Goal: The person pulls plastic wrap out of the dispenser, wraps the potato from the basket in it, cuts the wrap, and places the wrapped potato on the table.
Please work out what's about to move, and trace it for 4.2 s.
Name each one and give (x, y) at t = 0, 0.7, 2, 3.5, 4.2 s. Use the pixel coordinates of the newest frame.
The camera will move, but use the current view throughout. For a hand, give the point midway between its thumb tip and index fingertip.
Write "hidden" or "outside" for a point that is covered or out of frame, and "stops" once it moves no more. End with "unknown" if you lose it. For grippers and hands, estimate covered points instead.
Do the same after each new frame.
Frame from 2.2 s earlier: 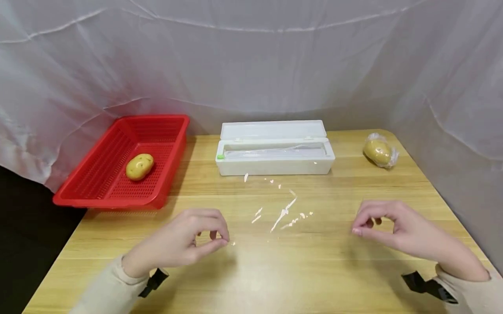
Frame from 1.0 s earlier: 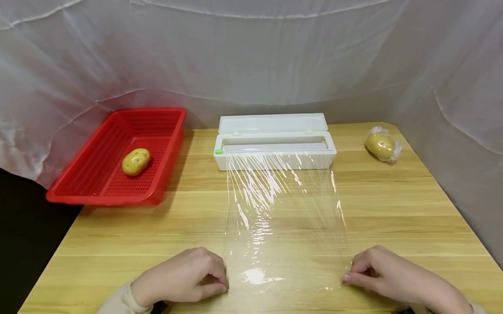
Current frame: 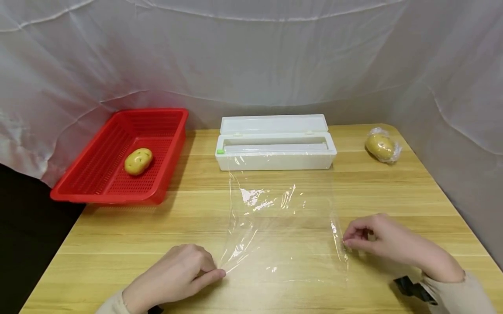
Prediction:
left hand: (218, 283) (224, 281) (221, 169) (228, 179) (180, 145)

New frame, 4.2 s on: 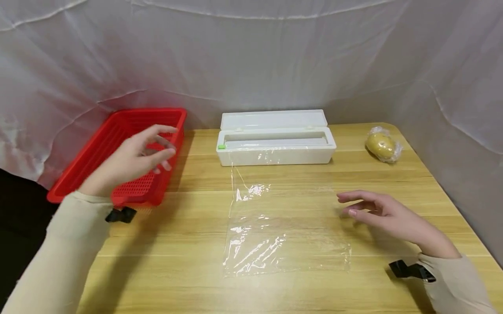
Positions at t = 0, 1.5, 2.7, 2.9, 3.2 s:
yellow potato: hidden (137, 164) (135, 142) (144, 133) (194, 144)
left hand: (178, 145) (143, 157) (143, 138) (154, 132) (197, 141)

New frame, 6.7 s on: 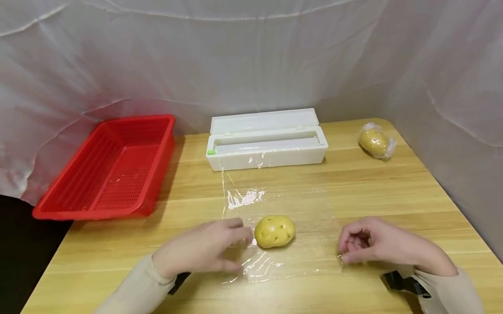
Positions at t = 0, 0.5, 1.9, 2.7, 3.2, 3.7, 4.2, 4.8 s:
clear plastic wrap sheet: (279, 216) (279, 216) (276, 215) (276, 210) stops
left hand: (249, 260) (227, 284) (225, 270) (223, 257) (223, 247) (220, 241) (221, 232) (218, 230)
right hand: (346, 254) (347, 270) (345, 266) (346, 247) (322, 263) (337, 247) (334, 223) (336, 222)

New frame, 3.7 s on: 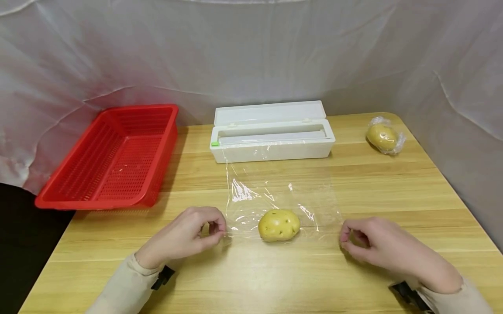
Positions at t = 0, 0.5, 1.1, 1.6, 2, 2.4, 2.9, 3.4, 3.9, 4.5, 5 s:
clear plastic wrap sheet: (281, 202) (281, 201) (281, 201) (280, 201) (280, 200) (279, 197) (279, 191) (277, 187) (277, 184) (275, 180) (274, 179)
yellow potato: (279, 225) (279, 225) (279, 225) (279, 226) (278, 225) (278, 222) (277, 212) (276, 207) (276, 198) (272, 192) (271, 190)
left hand: (224, 235) (225, 226) (222, 224) (262, 232) (266, 229) (266, 226) (270, 215) (269, 210) (269, 196) (263, 190) (264, 189)
right hand: (343, 243) (340, 220) (342, 219) (296, 227) (290, 226) (287, 220) (285, 208) (287, 209) (287, 200) (282, 189) (279, 191)

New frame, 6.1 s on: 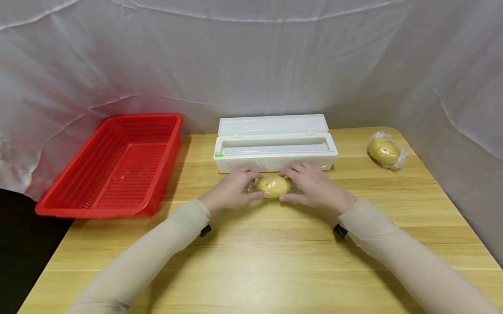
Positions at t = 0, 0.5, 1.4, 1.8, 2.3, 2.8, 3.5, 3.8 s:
left hand: (266, 187) (261, 179) (256, 179) (254, 176) (241, 180) (237, 181) (219, 165) (224, 168)
right hand: (281, 187) (281, 179) (295, 178) (304, 174) (312, 176) (314, 177) (284, 160) (259, 155)

